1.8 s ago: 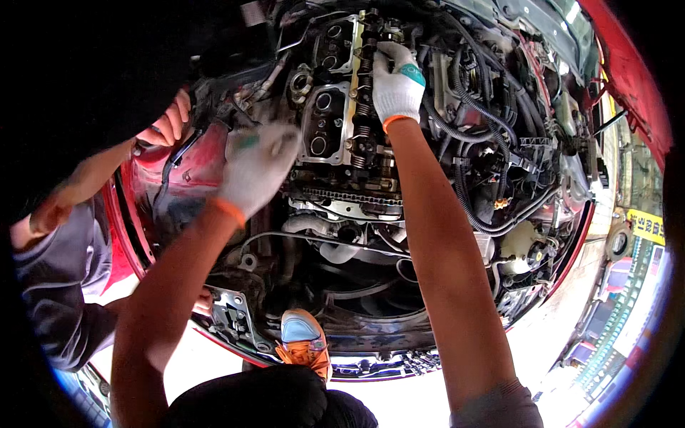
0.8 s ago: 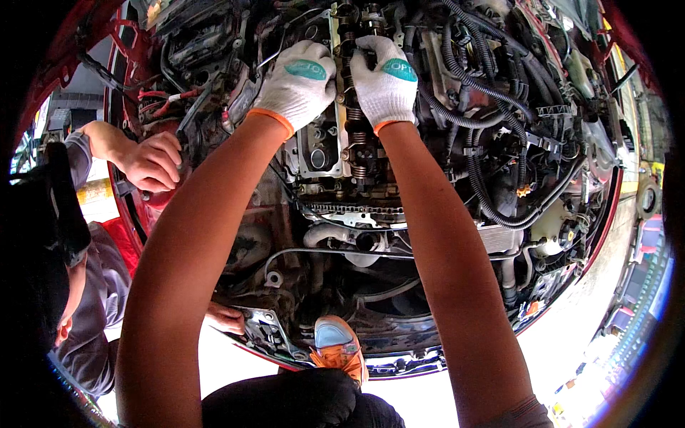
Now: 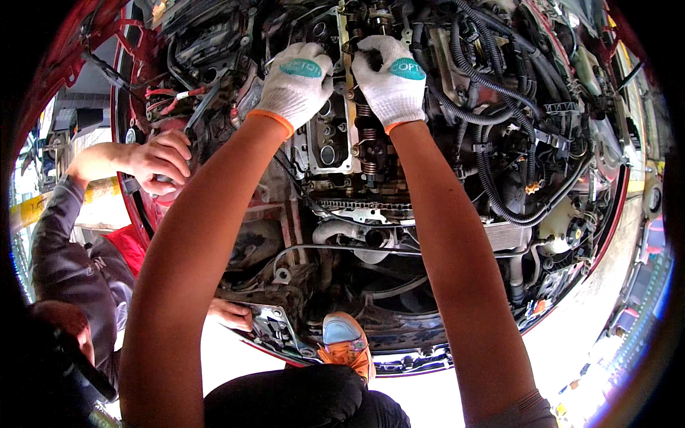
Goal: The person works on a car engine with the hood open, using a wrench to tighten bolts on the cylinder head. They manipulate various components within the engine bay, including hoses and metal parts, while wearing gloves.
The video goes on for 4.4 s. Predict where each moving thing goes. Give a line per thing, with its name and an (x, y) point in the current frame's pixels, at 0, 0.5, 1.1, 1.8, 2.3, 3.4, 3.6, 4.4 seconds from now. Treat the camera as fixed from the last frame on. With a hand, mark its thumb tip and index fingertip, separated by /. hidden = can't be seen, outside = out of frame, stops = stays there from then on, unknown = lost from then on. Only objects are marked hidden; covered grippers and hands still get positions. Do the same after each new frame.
thin bent metal wrench: (348, 43) (348, 44) (349, 44) (346, 54) (348, 54) (262, 337) (262, 344) (269, 351)
left hand: (326, 78)/(324, 69) (328, 79)/(327, 71) (333, 77)/(330, 71) (334, 75)/(331, 71) (338, 74)/(335, 69) (260, 343)/(261, 336) (261, 347)/(263, 341) (270, 356)/(271, 350)
right hand: (358, 53)/(364, 45) (357, 50)/(363, 40) (365, 48)/(365, 38) (359, 46)/(363, 37) (361, 43)/(364, 36) (367, 37)/(368, 32) stops

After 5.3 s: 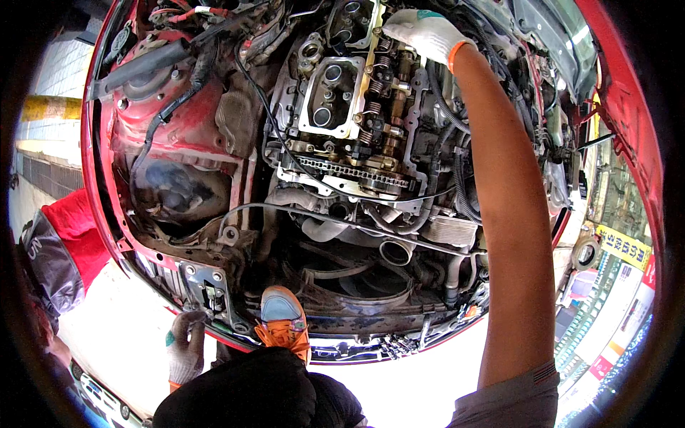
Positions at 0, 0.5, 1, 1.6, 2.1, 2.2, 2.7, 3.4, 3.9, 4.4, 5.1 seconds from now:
thin bent metal wrench: (196, 320) hidden hidden hidden hidden hidden hidden hidden hidden hidden (315, 93)
left hand: (199, 326)/(200, 320) (204, 328)/(204, 321) (192, 329)/(193, 324) (106, 356)/(105, 346) (86, 383)/(93, 372) (96, 390)/(106, 378) (90, 294)/(108, 297) (96, 288)/(112, 295) (104, 283)/(118, 288) (136, 279)/(149, 285) (271, 112)/(280, 94)
right hand: (387, 34)/(386, 28) (381, 32)/(388, 30) (390, 29)/(396, 28) (387, 30)/(393, 26) (384, 27)/(390, 27) (384, 27)/(390, 27) (389, 32)/(396, 34) (396, 40)/(402, 36) (414, 47)/(421, 43) (426, 46)/(433, 43) (380, 58)/(380, 46)

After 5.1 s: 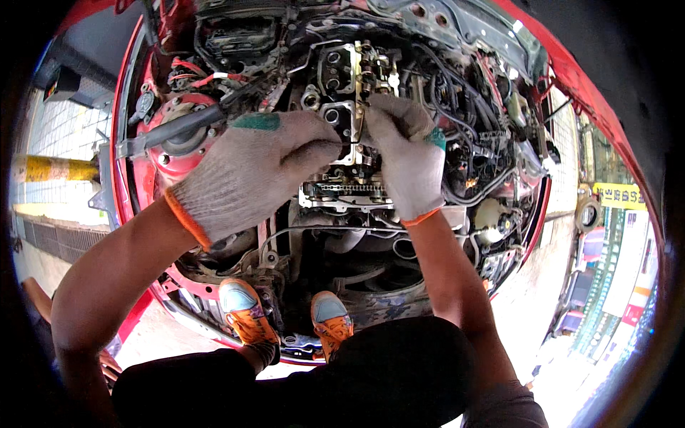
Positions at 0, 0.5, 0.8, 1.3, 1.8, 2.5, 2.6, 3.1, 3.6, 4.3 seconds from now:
thin bent metal wrench: (349, 143) (401, 155) (427, 103) (398, 63) (355, 75) (352, 89) stops
left hand: (331, 157)/(327, 146) (374, 157)/(376, 150) (401, 82)/(421, 89) (361, 43)/(377, 41) (339, 82)/(340, 75) (340, 95)/(337, 89) stops
right hand: (373, 112)/(370, 103) (404, 135)/(396, 121) (441, 92)/(415, 84) (414, 47)/(408, 52) (369, 56)/(370, 53) (353, 69)/(362, 71) (349, 66)/(358, 64) (358, 73)/(365, 72) (370, 78)/(368, 70) (379, 82)/(368, 75)

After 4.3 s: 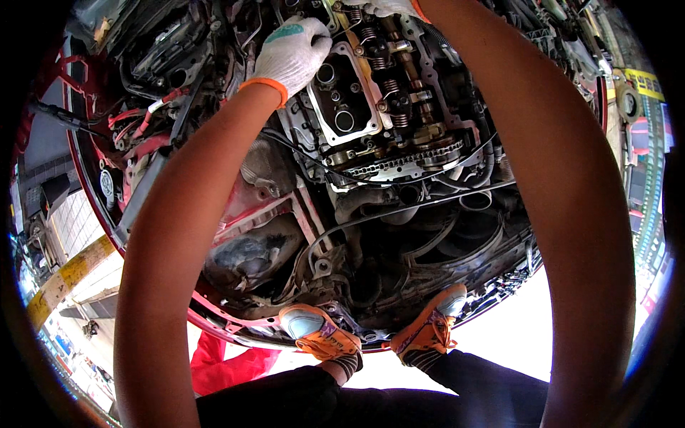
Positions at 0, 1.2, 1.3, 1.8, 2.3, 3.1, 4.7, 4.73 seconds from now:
left hand: (326, 40)/(321, 35) (329, 33)/(323, 26) (322, 25)/(320, 19) (316, 33)/(313, 31) (327, 38)/(324, 28) (330, 37)/(325, 30) (325, 40)/(321, 37) (326, 40)/(321, 36)
right hand: (370, 4)/(351, 1) outside outside outside (381, 3)/outside (358, 1)/outside (370, 14)/(368, 8) (369, 13)/(367, 6)

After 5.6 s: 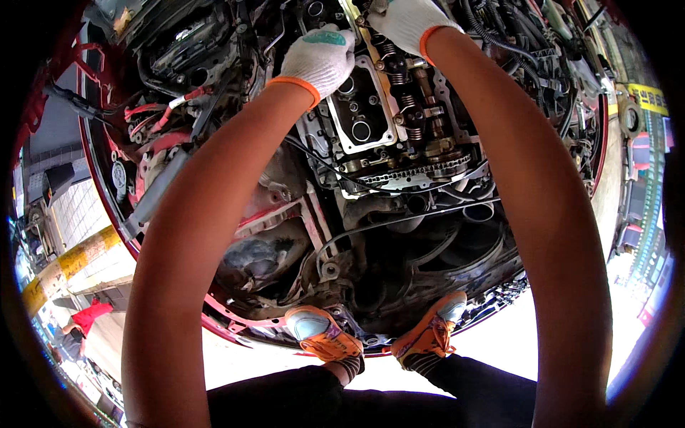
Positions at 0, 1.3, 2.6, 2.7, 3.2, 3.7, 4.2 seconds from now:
left hand: (349, 53)/(342, 47) (350, 52)/(344, 48) (349, 55)/(345, 48) (346, 58)/(345, 48) (334, 65)/(341, 48) (351, 19)/(360, 9) (371, 12)/(361, 17)
right hand: (390, 31)/(387, 23) (382, 24)/(385, 16) (376, 11)/(382, 6) (375, 16)/(384, 11) (387, 15)/(387, 10) (367, 15)/(381, 10) (367, 19)/(380, 18)

